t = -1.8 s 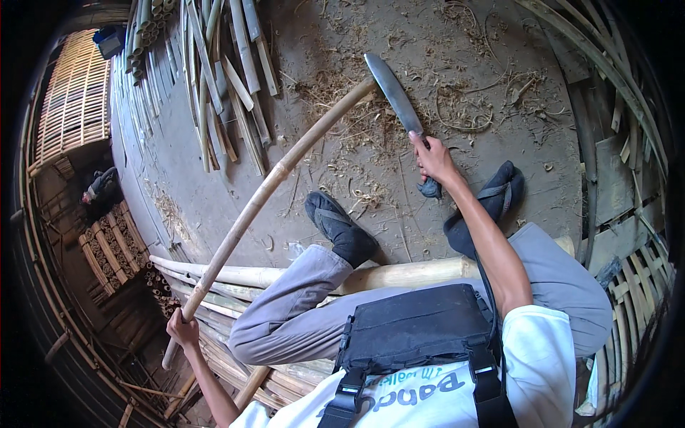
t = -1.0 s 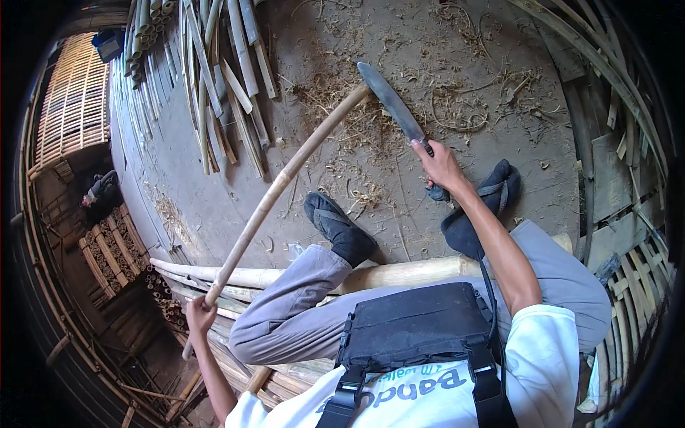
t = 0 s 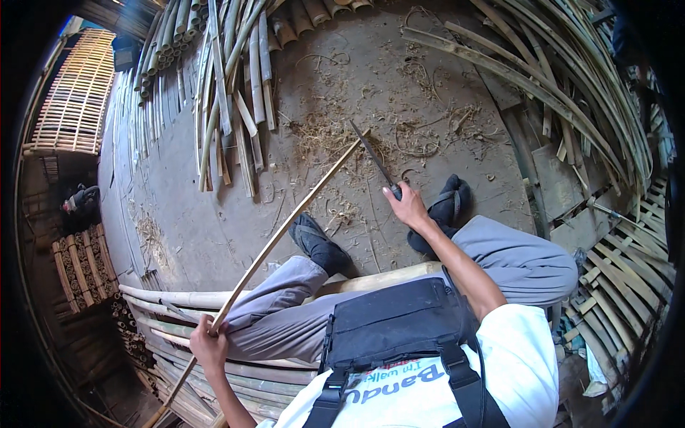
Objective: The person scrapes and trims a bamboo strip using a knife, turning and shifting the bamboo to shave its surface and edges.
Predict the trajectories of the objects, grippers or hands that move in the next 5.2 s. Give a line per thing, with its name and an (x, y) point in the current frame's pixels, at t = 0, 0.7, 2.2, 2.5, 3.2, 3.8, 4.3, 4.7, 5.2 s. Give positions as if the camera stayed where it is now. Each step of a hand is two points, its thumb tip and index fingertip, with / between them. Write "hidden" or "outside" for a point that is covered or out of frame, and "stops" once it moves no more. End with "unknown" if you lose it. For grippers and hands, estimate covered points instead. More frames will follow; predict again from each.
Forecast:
long split bamboo strip: (275, 239) (290, 240) (272, 290) (282, 268) (269, 297) (269, 262) (301, 247) (304, 244) (314, 249)
large knife with black handle: (381, 167) (389, 153) (332, 219) (394, 144) (397, 152) (364, 168) (347, 196) (331, 249) (329, 183)
left hand: (220, 323)/(210, 325) (241, 346)/(237, 346) (250, 343)/(245, 348) (247, 341)/(242, 347) (252, 345)/(246, 349) (266, 276)/(273, 294) (299, 251)/(305, 274) (306, 262)/(311, 283) (311, 281)/(322, 310)
right hand: (386, 188)/(398, 189) (395, 167)/(406, 179) (362, 225)/(374, 221) (402, 158)/(414, 164) (403, 167)/(412, 169) (388, 196)/(401, 212) (372, 218)/(390, 216) (369, 253)/(379, 236) (366, 194)/(387, 189)

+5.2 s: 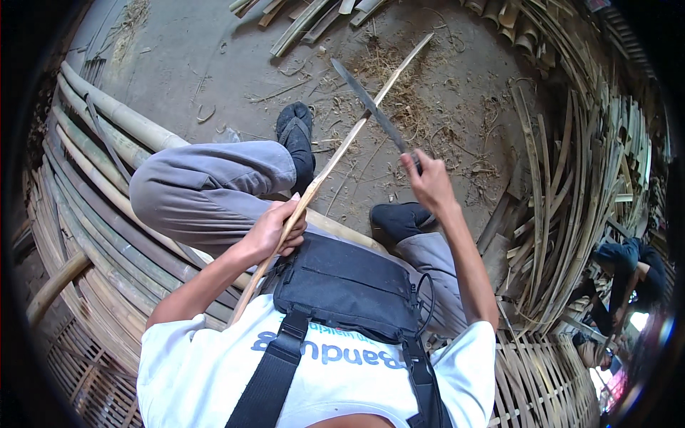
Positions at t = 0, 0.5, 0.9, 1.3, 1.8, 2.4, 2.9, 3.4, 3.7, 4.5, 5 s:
long split bamboo strip: (332, 163) (327, 166) (322, 157) (328, 157) (345, 144) (354, 140) (365, 156) (354, 154) (350, 157) (331, 140) (316, 99)
large knife with black handle: (380, 117) (350, 147) (345, 144) (387, 113) (411, 93) (414, 91) (443, 88) (448, 111) (450, 87) (454, 119) (429, 109)
left hand: (300, 190)/(289, 226) (283, 213)/(267, 249) (273, 247)/(260, 254) (274, 250)/(263, 256) (270, 247)/(267, 254) (268, 247)/(266, 254) (268, 253)/(267, 258) (269, 248)/(258, 255) (268, 252)/(256, 259) (214, 215)/(208, 212) (164, 158)/(159, 151)
right hand: (404, 156)/(417, 166) (397, 173)/(404, 168) (395, 174)/(395, 165) (418, 149)/(418, 146) (439, 125)/(442, 128) (447, 115)/(450, 116) (448, 111)/(453, 116) (453, 142)/(454, 142) (462, 122)/(467, 124) (453, 149)/(455, 153) (432, 143)/(433, 147)

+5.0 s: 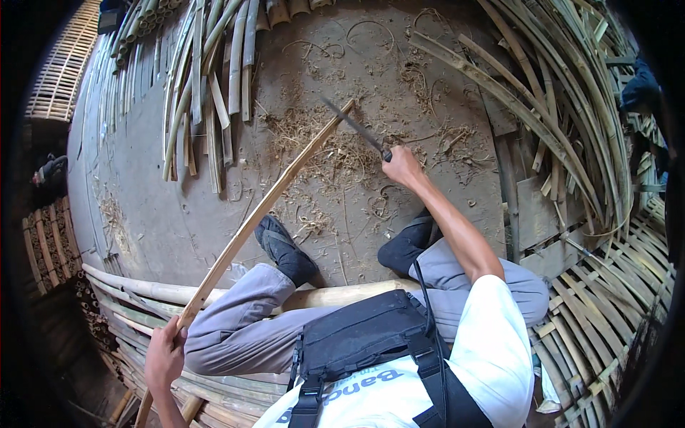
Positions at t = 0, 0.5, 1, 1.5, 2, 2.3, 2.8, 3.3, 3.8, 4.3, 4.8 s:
long split bamboo strip: (252, 223) (247, 218) (254, 220) (253, 233) (256, 228) (255, 233) (249, 246) (240, 240) (241, 239) stops
large knife with black handle: (362, 131) (372, 134) (361, 125) (372, 133) (343, 154) (327, 151) (295, 203) (281, 195) (290, 189) (299, 150) (274, 194)
left hand: (184, 334)/(180, 330) (182, 324)/(183, 328) (192, 321)/(190, 335) (198, 323)/(196, 341) (201, 326)/(201, 344) (211, 327)/(211, 341) (213, 331)/(214, 344) (217, 321)/(215, 336) (220, 320)/(220, 335) (223, 316)/(223, 332) (223, 322)/(222, 338)
right hand: (388, 157)/(394, 158) (392, 160)/(395, 161) (387, 157)/(390, 156) (394, 166)/(398, 166) (387, 176)/(390, 174) (370, 182)/(374, 181) (352, 210)/(352, 205) (334, 211)/(337, 206) (340, 197)/(342, 194) (343, 178)/(343, 174) (333, 174)/(334, 173)

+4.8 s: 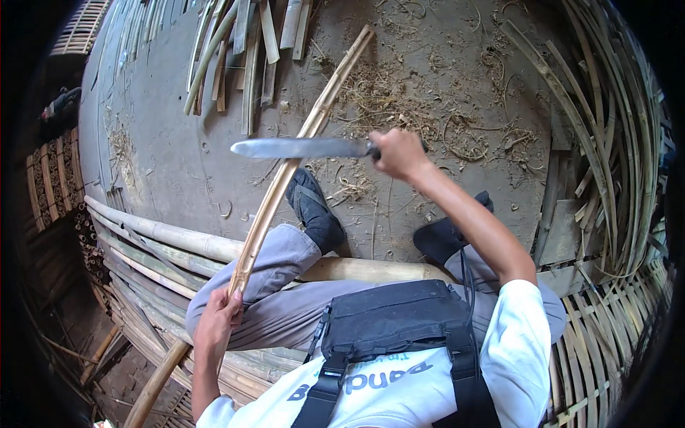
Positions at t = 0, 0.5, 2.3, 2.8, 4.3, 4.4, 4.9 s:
long split bamboo strip: (276, 189) (297, 183) (303, 185) (309, 182) (314, 179) (314, 180) (218, 217)
large knife with black handle: (319, 148) (383, 102) (367, 128) (380, 105) (427, 74) (426, 69) (422, 126)
left hand: (241, 289)/(237, 307) (245, 295)/(240, 308) (258, 303)/(254, 317) (262, 306)/(257, 318) (266, 307)/(261, 319) (265, 310)/(258, 315) (137, 336)/(135, 323)
right hand: (391, 140)/(391, 139) (412, 135)/(412, 130) (426, 145)/(422, 141) (439, 120)/(438, 115) (447, 105)/(448, 101) (452, 107)/(454, 104) (431, 158)/(441, 156)

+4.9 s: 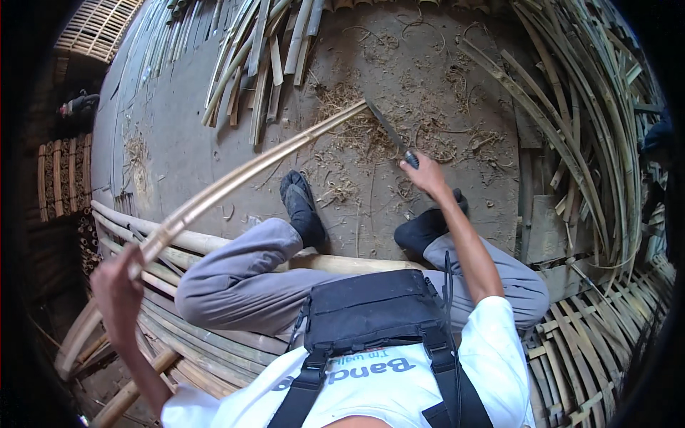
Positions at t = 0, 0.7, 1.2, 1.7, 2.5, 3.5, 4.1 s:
long split bamboo strip: (225, 185) (199, 145) (150, 176) (155, 182) (272, 157) (223, 190) (239, 218)
large knife with black handle: (394, 137) (378, 145) (392, 140) (398, 147) (393, 130) (385, 154) (254, 227)
left hand: (130, 275)/(134, 257) (80, 221)/(91, 170) (108, 213)/(119, 185) (115, 223)/(125, 188) (282, 164)/(270, 147) (187, 272)/(174, 267) (229, 291)/(224, 272)
right hand: (403, 162)/(413, 162) (377, 163)/(382, 168) (392, 163)/(397, 169) (399, 168)/(404, 175) (395, 165)/(404, 173) (400, 212)/(411, 218) (312, 273)/(322, 261)

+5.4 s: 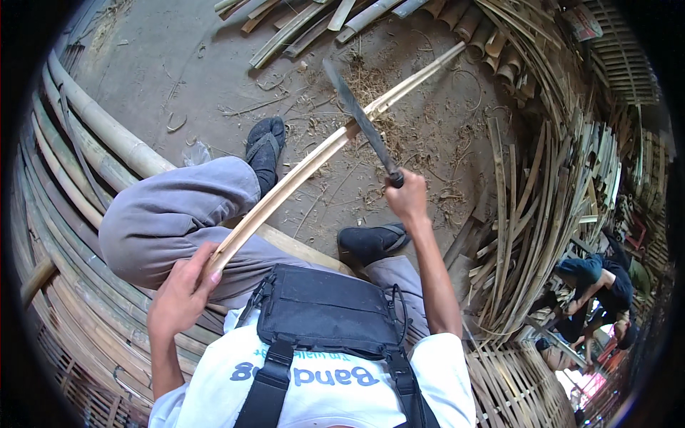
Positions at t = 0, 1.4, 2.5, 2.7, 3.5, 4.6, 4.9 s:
long split bamboo strip: (340, 138) (344, 137) (356, 132) (348, 136) (345, 132) (327, 133) (319, 132)
large knife with black handle: (365, 124) (350, 154) (415, 144) (401, 128) (412, 104) (388, 128) (379, 121)
left hand: (215, 277)/(215, 250) (213, 287)/(218, 251) (213, 287)/(219, 253) (211, 301)/(217, 279) (203, 291)/(208, 265) (128, 315)/(125, 296) (275, 177)/(272, 154)
right hand: (389, 184)/(392, 180) (411, 196)/(414, 193) (419, 178)/(420, 178) (416, 176)/(419, 178) (431, 154)/(435, 154) (402, 176)/(406, 177) (395, 177)/(399, 177)

